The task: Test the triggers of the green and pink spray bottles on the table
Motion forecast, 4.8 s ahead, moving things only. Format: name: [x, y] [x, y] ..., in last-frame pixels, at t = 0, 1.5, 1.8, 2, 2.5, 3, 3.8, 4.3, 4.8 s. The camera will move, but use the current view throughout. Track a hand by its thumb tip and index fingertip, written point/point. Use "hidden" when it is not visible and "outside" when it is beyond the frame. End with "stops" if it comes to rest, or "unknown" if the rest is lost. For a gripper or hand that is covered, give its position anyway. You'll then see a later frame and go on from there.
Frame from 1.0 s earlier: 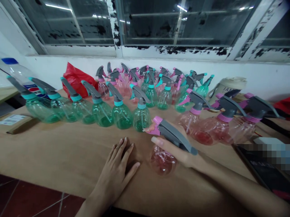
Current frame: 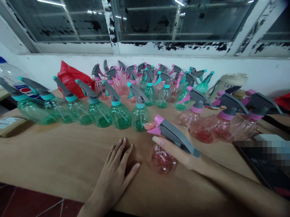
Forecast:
right hand: [155, 142]/[147, 129] [154, 141]/[150, 131] [155, 141]/[148, 131] [154, 142]/[149, 131] [154, 141]/[149, 132] [154, 139]/[156, 142] [155, 141]/[147, 130] [153, 140]/[150, 136] [156, 133]/[154, 129]

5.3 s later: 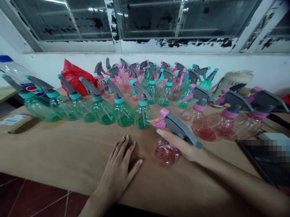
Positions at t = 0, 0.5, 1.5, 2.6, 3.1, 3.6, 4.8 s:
pink spray bottle: [169, 143] [170, 143] [171, 147] [171, 129] [167, 113] [169, 109] [169, 109]
pink spray bottle: [196, 113] [196, 113] [196, 113] [196, 113] [196, 113] [197, 112] [196, 144]
left hand: [139, 160]/[136, 143] [140, 161]/[137, 144] [139, 160]/[136, 144] [139, 160]/[135, 144] [137, 159]/[135, 143] [137, 158]/[135, 142] [175, 170]/[168, 138]
right hand: [158, 132]/[159, 130] [157, 133]/[157, 129] [158, 144]/[155, 134] [168, 131]/[175, 125] [163, 113]/[172, 106] [191, 118]/[191, 111] [187, 154]/[197, 140]

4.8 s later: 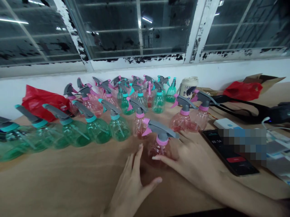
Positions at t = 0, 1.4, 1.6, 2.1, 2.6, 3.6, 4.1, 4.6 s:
pink spray bottle: [160, 146] [141, 152] stops
left hand: [153, 175]/[142, 146] [131, 182]/[125, 158] stops
right hand: [155, 157]/[164, 142] [135, 145]/[131, 147] [130, 144]/[135, 149] [129, 146]/[126, 143] [132, 147]/[125, 143] [129, 145]/[127, 143] stops

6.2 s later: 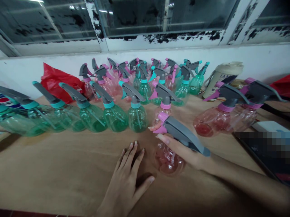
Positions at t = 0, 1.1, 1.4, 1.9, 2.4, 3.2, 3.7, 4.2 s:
pink spray bottle: [172, 149] [172, 149] [173, 148] [173, 149] [174, 150] [175, 152] [175, 152] [198, 136]
right hand: [159, 138]/[157, 135] [158, 137]/[160, 140] [160, 139]/[158, 136] [160, 140]/[161, 138] [159, 137]/[160, 142] [164, 155]/[166, 151] [174, 169]/[170, 144] [202, 146]/[200, 129]

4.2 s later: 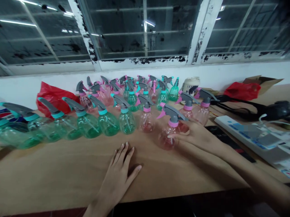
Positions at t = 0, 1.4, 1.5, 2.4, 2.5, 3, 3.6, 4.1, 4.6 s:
pink spray bottle: [171, 130] [164, 111] stops
pink spray bottle: [186, 113] [186, 113] [185, 112] [186, 126] [183, 126] [177, 122] [166, 132] [148, 139] [145, 138]
left hand: [138, 166]/[135, 149] [167, 151]/[165, 139] [167, 151]/[165, 139] [145, 138]/[147, 136] [142, 137]/[145, 133] [142, 132]/[146, 127] [116, 139]/[119, 136] [137, 157]/[135, 135] [145, 161]/[143, 134]
right hand: [171, 134]/[171, 124] [185, 112]/[190, 107] [184, 113]/[189, 107] [178, 132]/[183, 122] [175, 133]/[180, 121] [170, 130]/[175, 120] [160, 140]/[167, 134] [144, 151]/[143, 133] [135, 135]/[128, 121]

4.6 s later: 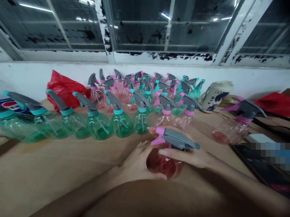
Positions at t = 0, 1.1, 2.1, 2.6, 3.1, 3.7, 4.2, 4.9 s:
pink spray bottle: [169, 154] [167, 140] [168, 139] [169, 139] stops
left hand: [164, 180]/[162, 144] [153, 170]/[154, 146] [152, 165]/[155, 144] [152, 164]/[155, 145] stops
right hand: [164, 154]/[153, 132] [158, 130]/[154, 129] [159, 133]/[153, 129] [156, 138]/[154, 132] [159, 130]/[153, 128] [160, 130]/[152, 126] [158, 129]/[165, 136] [161, 130]/[156, 127]

